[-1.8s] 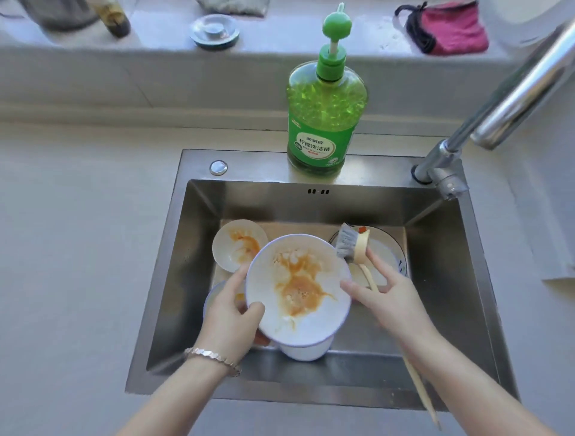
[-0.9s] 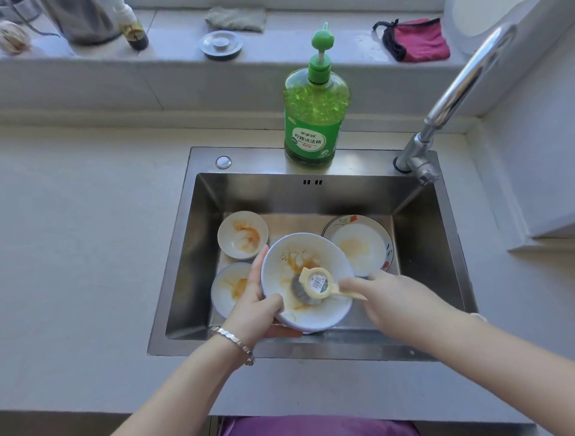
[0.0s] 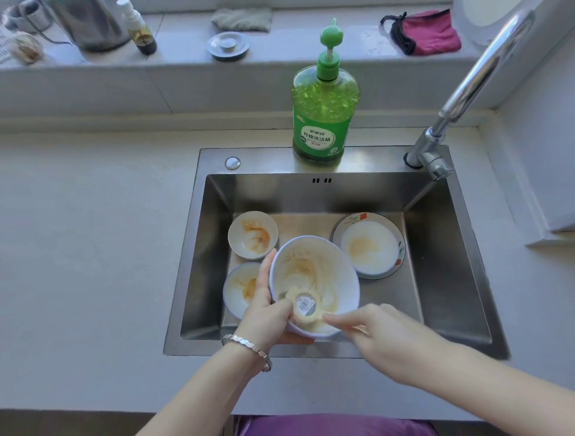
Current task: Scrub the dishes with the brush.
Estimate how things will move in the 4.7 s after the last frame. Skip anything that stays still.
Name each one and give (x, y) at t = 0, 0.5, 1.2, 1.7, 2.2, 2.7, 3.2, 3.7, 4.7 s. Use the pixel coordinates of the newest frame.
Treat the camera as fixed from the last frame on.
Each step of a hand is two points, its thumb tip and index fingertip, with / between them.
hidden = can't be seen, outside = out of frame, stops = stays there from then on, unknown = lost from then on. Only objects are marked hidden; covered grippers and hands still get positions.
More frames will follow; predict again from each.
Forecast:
long-handled dish brush: (325, 316) (343, 303) (315, 316) (333, 283) (342, 278) (340, 300) (345, 290) (344, 286) (320, 306)
white bowl with blue rim: (314, 286) (309, 288) (315, 290) (323, 299) (324, 309) (301, 291) (312, 294) (308, 294) (316, 287)
left hand: (289, 310)/(287, 247) (285, 314)/(285, 251) (287, 316)/(290, 254) (293, 319)/(308, 262) (290, 320)/(305, 268) (272, 306)/(284, 251) (285, 301)/(298, 246) (283, 305)/(290, 248) (283, 317)/(297, 254)
right hand: (339, 317)/(308, 307) (358, 303)/(327, 295) (330, 320)/(306, 310) (383, 323)/(337, 301) (384, 312)/(335, 297) (367, 305)/(322, 286) (376, 289)/(331, 277) (367, 288)/(334, 283) (328, 310)/(307, 301)

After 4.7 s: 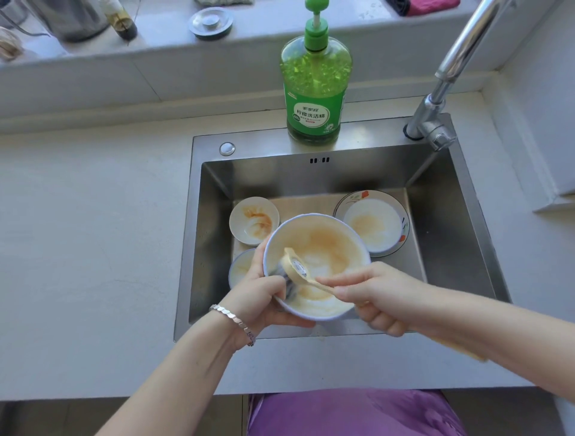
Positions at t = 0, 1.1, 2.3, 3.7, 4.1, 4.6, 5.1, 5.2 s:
long-handled dish brush: (321, 285) (381, 226) (358, 273) (324, 241) (322, 239) (333, 253) (347, 265) (357, 258)
white bowl with blue rim: (316, 267) (320, 258) (308, 270) (291, 256) (285, 227) (285, 203) (298, 207) (306, 215)
left hand: (285, 298)/(296, 235) (279, 285)/(291, 223) (293, 250)/(290, 246) (276, 215)/(266, 217) (264, 202)/(254, 203) (264, 195)/(250, 193) (267, 196)/(259, 189) (273, 204)/(268, 192)
right hand: (330, 288)/(308, 281) (357, 249)/(358, 241) (362, 283)/(344, 252) (336, 255)/(315, 225) (329, 263)/(313, 231) (336, 263)/(326, 239) (350, 272)/(340, 253) (360, 267)/(348, 246)

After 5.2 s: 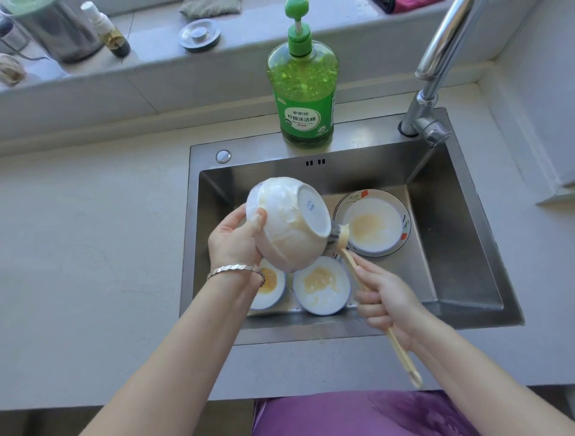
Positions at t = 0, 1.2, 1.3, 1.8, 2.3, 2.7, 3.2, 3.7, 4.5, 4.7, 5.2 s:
long-handled dish brush: (350, 260) (355, 264) (345, 287) (340, 265) (404, 242) (389, 233) (374, 237) (330, 237) (316, 217) (319, 232) (332, 279)
white bowl with blue rim: (287, 223) (288, 253) (281, 251) (283, 253) (311, 228) (310, 214) (306, 217) stops
white bowl with plain rim: (251, 219) (251, 219) (251, 219) (251, 219) (251, 219) (251, 219) (251, 219) (252, 222) (242, 216) (263, 229) (323, 273)
left hand: (263, 211)/(258, 199) (266, 233)/(263, 220) (262, 231)/(257, 218) (264, 230)/(264, 219) (308, 225)/(307, 211) (303, 227)/(313, 218) (309, 244)/(310, 242) (247, 243)/(233, 242) (231, 242)/(215, 215) (246, 256)/(233, 217) (307, 291)/(292, 247)
right hand: (354, 269)/(341, 249) (359, 272)/(345, 246) (349, 298)/(333, 272) (348, 277)/(333, 250) (411, 248)/(398, 233) (395, 238)/(383, 223) (379, 242)/(368, 230) (336, 244)/(324, 231) (323, 227)/(304, 210) (332, 243)/(306, 228) (350, 283)/(318, 264)

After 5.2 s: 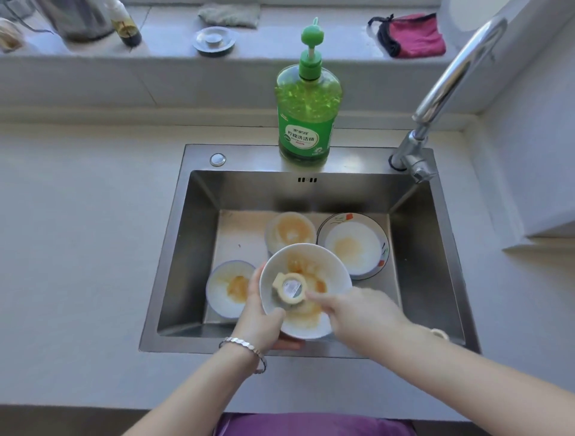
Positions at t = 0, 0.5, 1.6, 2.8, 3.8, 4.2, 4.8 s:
long-handled dish brush: (311, 297) (332, 300) (304, 306) (321, 291) (335, 294) (344, 294) (289, 274)
white bowl with plain rim: (305, 290) (303, 296) (301, 293) (298, 302) (287, 294) (295, 297) (298, 261)
left hand: (284, 306)/(276, 260) (272, 306)/(274, 260) (274, 302)/(270, 249) (270, 312)/(280, 259) (255, 311)/(269, 260) (258, 313)/(280, 255) (270, 289)/(271, 222)
right hand: (328, 304)/(298, 281) (346, 304)/(320, 285) (318, 307)/(294, 293) (338, 291)/(304, 278) (355, 289)/(320, 283) (346, 290)/(326, 290) (292, 280)/(275, 260)

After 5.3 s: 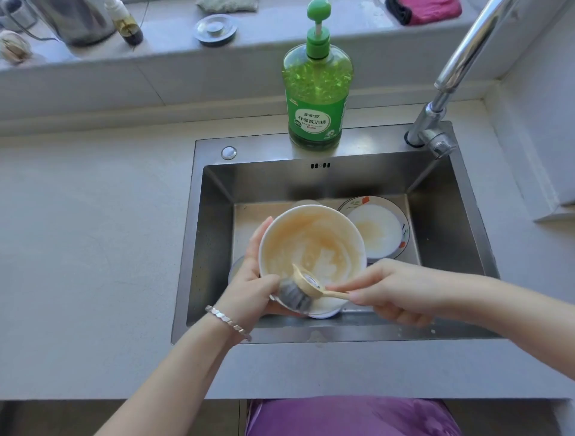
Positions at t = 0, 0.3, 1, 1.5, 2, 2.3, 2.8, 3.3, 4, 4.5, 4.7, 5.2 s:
long-handled dish brush: (331, 293) (332, 301) (370, 241) (376, 259) (383, 245) (385, 234) (355, 269) (361, 256) (326, 265) (316, 266) (318, 261) (338, 268)
white bowl with plain rim: (313, 258) (315, 265) (308, 272) (324, 269) (328, 248) (323, 256) (299, 266) (298, 263) (281, 251) (264, 233) (264, 229) (277, 211)
left hand: (281, 284)/(281, 218) (281, 288)/(286, 225) (278, 294)/(282, 236) (285, 280)/(295, 229) (328, 314)/(320, 303) (341, 286)/(317, 288) (311, 266)/(304, 253) (300, 261)/(300, 245) (292, 243)/(280, 229) (258, 222)/(253, 220) (257, 217)/(248, 217) (268, 199)/(253, 183)
right hand: (345, 294)/(320, 286) (347, 298)/(321, 299) (379, 246)/(355, 229) (363, 289)/(355, 277) (362, 264)/(360, 258) (370, 233)/(363, 233) (362, 284)/(344, 259) (366, 266)/(347, 241) (335, 282)/(311, 253) (324, 282)/(304, 253) (319, 279)/(305, 254) (335, 268)/(327, 247)

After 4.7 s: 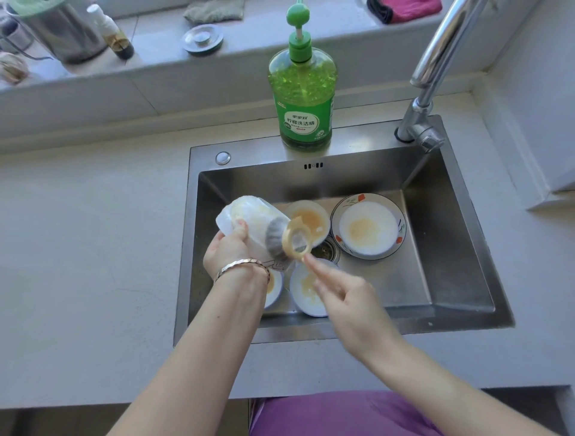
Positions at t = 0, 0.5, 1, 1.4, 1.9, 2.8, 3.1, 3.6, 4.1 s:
long-handled dish brush: (307, 258) (329, 265) (327, 269) (344, 261) (357, 247) (331, 265) (327, 268) (334, 247) (345, 237)
white bowl with plain rim: (256, 230) (267, 211) (266, 206) (275, 205) (275, 262) (276, 250) (278, 255) (269, 242) (259, 223)
left hand: (248, 219)/(240, 220) (257, 201)/(241, 186) (251, 196)/(226, 183) (246, 194)/(241, 172) (259, 242)/(267, 215) (250, 229)/(253, 215) (250, 234)/(251, 221) (247, 225)/(241, 209) (259, 224)/(260, 211)
right hand: (310, 276)/(294, 252) (327, 265)/(318, 245) (328, 271)/(319, 249) (345, 263)/(332, 244) (364, 249)/(341, 232) (336, 278)/(314, 258) (332, 286)/(310, 264) (338, 258)/(321, 236) (348, 242)/(337, 228)

